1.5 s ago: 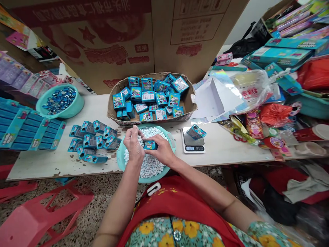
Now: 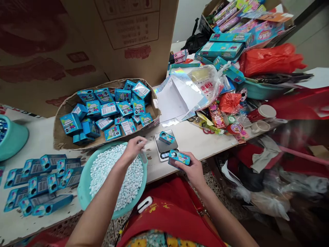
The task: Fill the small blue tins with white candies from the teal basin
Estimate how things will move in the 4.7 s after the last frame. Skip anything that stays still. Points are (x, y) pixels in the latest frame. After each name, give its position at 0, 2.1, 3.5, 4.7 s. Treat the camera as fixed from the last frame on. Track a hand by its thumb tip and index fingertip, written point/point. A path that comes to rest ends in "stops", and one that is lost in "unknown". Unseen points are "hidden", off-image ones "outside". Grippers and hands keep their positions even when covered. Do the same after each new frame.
small blue tin: (179, 158) (8, 222) stops
small blue tin: (166, 139) (172, 142) (119, 171) (169, 140)
left hand: (146, 142)/(146, 142) (91, 179)/(90, 175) (69, 171)/(81, 177) (127, 127)/(125, 122)
right hand: (176, 162)/(179, 154) (171, 147)/(179, 139) (109, 183)/(109, 174) (166, 142)/(172, 136)

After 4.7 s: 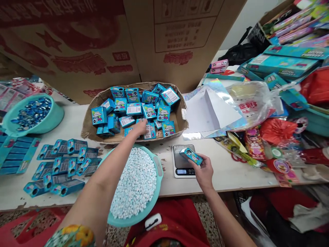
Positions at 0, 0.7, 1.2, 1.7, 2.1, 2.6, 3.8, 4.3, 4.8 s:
small blue tin: (150, 130) (148, 171) (172, 192) (153, 192) (127, 192) (126, 192) (126, 184) (137, 179) (128, 186)
handful of white candies: hidden hidden hidden (120, 179) (106, 188) (106, 190) hidden hidden (108, 187)
left hand: (149, 131)/(149, 125) (122, 166)/(125, 161) (134, 168)/(129, 165) (121, 168)/(123, 168) (102, 175)/(106, 177) (101, 174)/(103, 177) (102, 171)/(109, 173) (136, 169)/(136, 165) (104, 173)/(107, 176)
right hand: (191, 159)/(199, 154) (152, 164)/(151, 162) (177, 204)/(180, 184) (151, 198)/(157, 182) (130, 195)/(131, 186) (127, 195)/(129, 184) (129, 187)/(130, 177) (138, 184)/(142, 173) (131, 188)/(133, 179)

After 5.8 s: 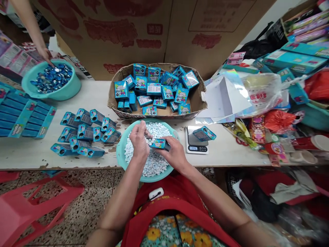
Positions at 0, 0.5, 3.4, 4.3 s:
small blue tin: (158, 143) (160, 142) (205, 134) (202, 135)
left hand: (143, 121)/(145, 131) (145, 120)/(148, 130) (149, 140)/(141, 133) (145, 134)/(144, 134)
right hand: (158, 148)/(159, 141) (162, 147)/(162, 139) (206, 134)/(209, 132) (179, 86)/(183, 85)

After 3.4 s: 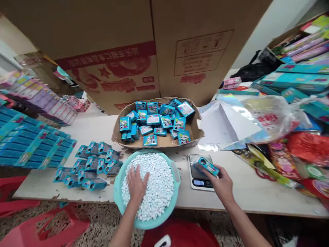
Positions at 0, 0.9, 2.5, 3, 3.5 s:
small blue tin: (207, 167) (205, 168) (205, 168) (203, 165) (156, 178)
small blue tin: (179, 124) (175, 122) (193, 196) (191, 199) hidden
left hand: (146, 175)/(139, 166) (144, 167)/(143, 167) (143, 167)/(140, 167) (134, 164)/(135, 171) (136, 164)/(139, 173)
right hand: (205, 170)/(211, 165) (171, 120)/(176, 118) (197, 188)/(196, 192) (199, 169)/(203, 161) (155, 185)/(154, 175)

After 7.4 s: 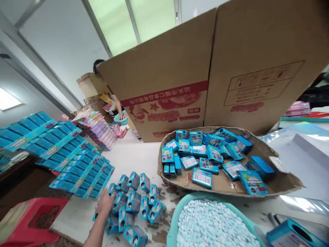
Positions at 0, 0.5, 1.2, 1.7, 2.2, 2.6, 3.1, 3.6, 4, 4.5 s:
small blue tin: (99, 211) (99, 222) hidden hidden hidden hidden hidden hidden hidden hidden
left hand: (114, 191)/(112, 188) (196, 244)/(192, 221) (228, 244)/(222, 231) (206, 237)/(207, 233) (209, 222)/(213, 231) (229, 237)/(227, 238) (222, 229)/(223, 238) (214, 226)/(217, 237) (212, 225)/(218, 241) (212, 224)/(219, 242)

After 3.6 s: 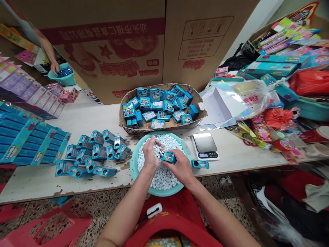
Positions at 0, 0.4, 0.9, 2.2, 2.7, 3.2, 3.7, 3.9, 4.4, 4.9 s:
small blue tin: (168, 157) (166, 157) (167, 156) (172, 154) (187, 153) (184, 153) (173, 154) (174, 155) (176, 152) (173, 150)
handful of white candies: (157, 150) hidden hidden hidden hidden hidden (163, 146) (164, 147) hidden hidden
left hand: (155, 137)/(157, 143) (154, 137)/(157, 144) (154, 137)/(158, 144) (161, 135)/(164, 139) (163, 138)/(164, 140) (164, 145)/(163, 150) (160, 134)/(160, 141) (160, 133)/(160, 140) (167, 131)/(166, 138) (166, 129)/(164, 136)
right hand: (164, 161)/(167, 153) (164, 160)/(166, 153) (164, 160)/(166, 153) (167, 158)/(170, 151) (182, 158)/(187, 150) (180, 158)/(184, 151) (168, 158)/(171, 151) (169, 158)/(172, 151) (171, 156)/(174, 149) (169, 155)/(171, 147)

